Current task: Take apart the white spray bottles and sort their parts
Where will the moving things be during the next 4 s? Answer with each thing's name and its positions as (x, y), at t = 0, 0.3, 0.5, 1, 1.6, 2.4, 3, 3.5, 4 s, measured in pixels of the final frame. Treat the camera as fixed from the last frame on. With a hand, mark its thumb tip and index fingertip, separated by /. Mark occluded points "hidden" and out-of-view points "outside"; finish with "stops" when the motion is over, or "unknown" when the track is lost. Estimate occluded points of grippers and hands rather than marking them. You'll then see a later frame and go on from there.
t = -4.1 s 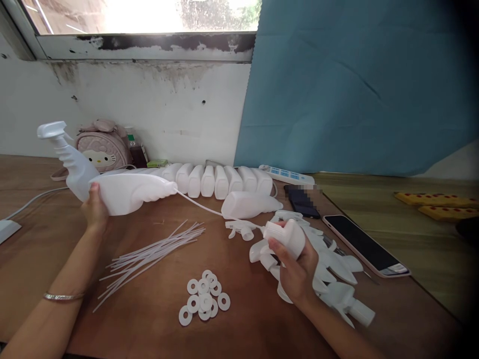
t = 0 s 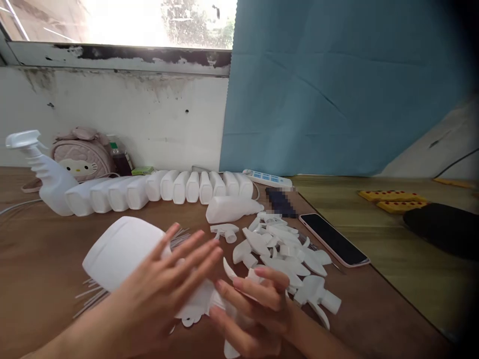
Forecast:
white plastic spray bottle body: (135, 255) (130, 250) (82, 245) outside outside outside outside stops
white trigger spray head with dip tube: (241, 304) (217, 304) (135, 251) outside outside outside stops
white plastic spray bottle body: (81, 198) (81, 198) (81, 198) (81, 198) (81, 198) (81, 198) (75, 198) (48, 221) hidden
left hand: (187, 296)/(216, 252) (200, 277)/(221, 252) (157, 237)/(157, 213) outside (36, 227)/outside (49, 216)/outside (89, 211)/(77, 188) (58, 241)/(41, 212) unknown

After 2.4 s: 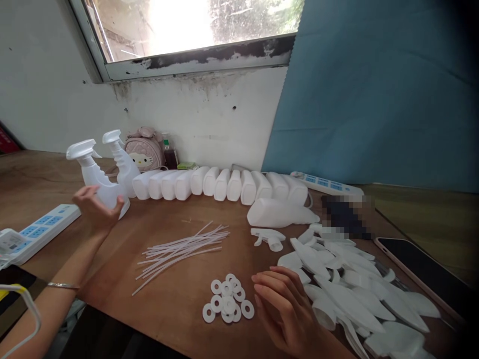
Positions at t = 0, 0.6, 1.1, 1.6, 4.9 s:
white plastic spray bottle body: (142, 184) (141, 183) (127, 199) hidden (214, 270)
left hand: (125, 195)/(99, 182) (149, 196)/(142, 176) (132, 216)/(123, 192) unknown
right hand: (269, 295)/(256, 291) (268, 297)/(257, 292) (268, 300)/(255, 294) (271, 288)/(271, 245) (326, 257)/(296, 231)

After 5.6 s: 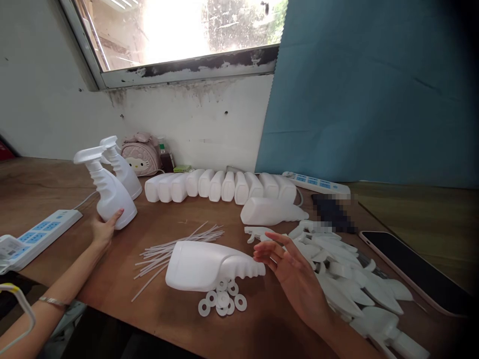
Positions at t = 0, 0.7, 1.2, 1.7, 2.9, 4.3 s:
white plastic spray bottle body: (115, 198) (127, 179) stops
white trigger spray head with dip tube: (90, 157) (114, 146) (119, 144) (126, 146) stops
white plastic spray bottle body: (207, 266) (207, 266) (207, 266) (223, 263) (173, 216) (197, 215)
left hand: (119, 207)/(111, 204) (143, 194)/(139, 191) (141, 201)/(138, 198) (221, 285)/(228, 243) (202, 216)/(208, 203) (199, 227)/(199, 212)
right hand: (288, 251)/(269, 237) (280, 254)/(267, 243) (267, 258)/(263, 248) (266, 275)/(249, 252) (250, 278)/(242, 275) (306, 281)/(301, 271)

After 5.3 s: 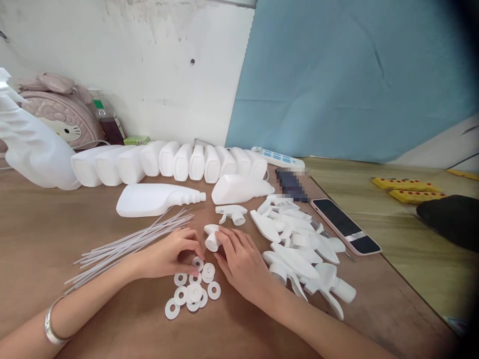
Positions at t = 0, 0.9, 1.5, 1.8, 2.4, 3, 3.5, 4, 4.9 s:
white trigger spray head: (213, 237) (207, 248) (207, 255) (207, 260) (207, 258) (208, 257) stops
white ring gasket: (198, 263) (203, 250) (203, 256) (205, 260) (205, 257) (207, 256) (207, 251) stops
left hand: (199, 273)/(201, 264) (204, 245)/(201, 240) (205, 267)/(205, 256) (205, 268)/(207, 260) (204, 263)/(207, 260) (204, 261)/(209, 255) (187, 231)/(189, 221) unknown
right hand: (221, 252)/(215, 237) (215, 255)/(207, 242) (211, 264)/(205, 252) (215, 263)/(204, 261) (215, 260)/(205, 263) (210, 269)/(216, 247) (209, 267)/(216, 245) (211, 266)/(216, 245) (212, 264)/(214, 245)

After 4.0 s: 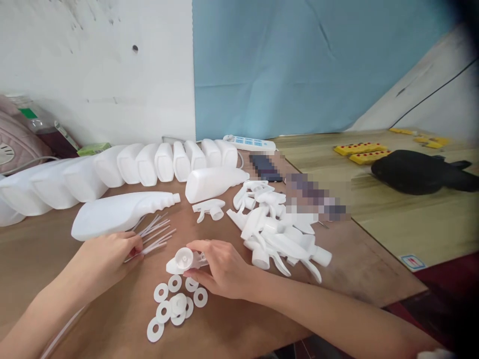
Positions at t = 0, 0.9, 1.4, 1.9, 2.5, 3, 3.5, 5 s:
thin white dip tube: hidden hidden (124, 229) (79, 206) (66, 222) (74, 205) (79, 235) (97, 259)
right hand: (186, 274)/(188, 250) (188, 272)/(185, 251) (187, 273)/(185, 251) (186, 273)/(184, 253) (186, 275)/(185, 254) (185, 276)/(184, 254) (185, 274)/(182, 253) (183, 277)/(185, 260)

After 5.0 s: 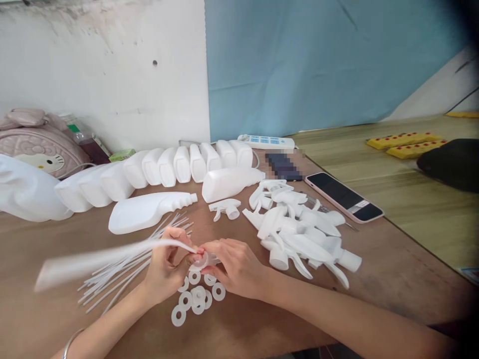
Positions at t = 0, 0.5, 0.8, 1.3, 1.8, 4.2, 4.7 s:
white plastic spray bottle body: (75, 192) (75, 192) (75, 192) (75, 192) (75, 192) outside outside
white trigger spray head: (201, 260) (203, 253) (204, 249) (206, 251) (210, 249) (257, 207) (260, 207)
thin white dip tube: (131, 249) (183, 189) (196, 184) (152, 269) (186, 214) (183, 173) (189, 177)
left hand: (196, 253)/(184, 248) (163, 249)/(167, 246) (142, 261)/(140, 268) (183, 243)/(182, 236) (201, 255)/(204, 255) outside outside
right hand: (202, 270)/(203, 255) (206, 263)/(205, 247) (208, 256)/(207, 245) (208, 259)/(211, 243) (209, 259)/(208, 244) (255, 197)/(258, 195) (256, 197)/(260, 195)

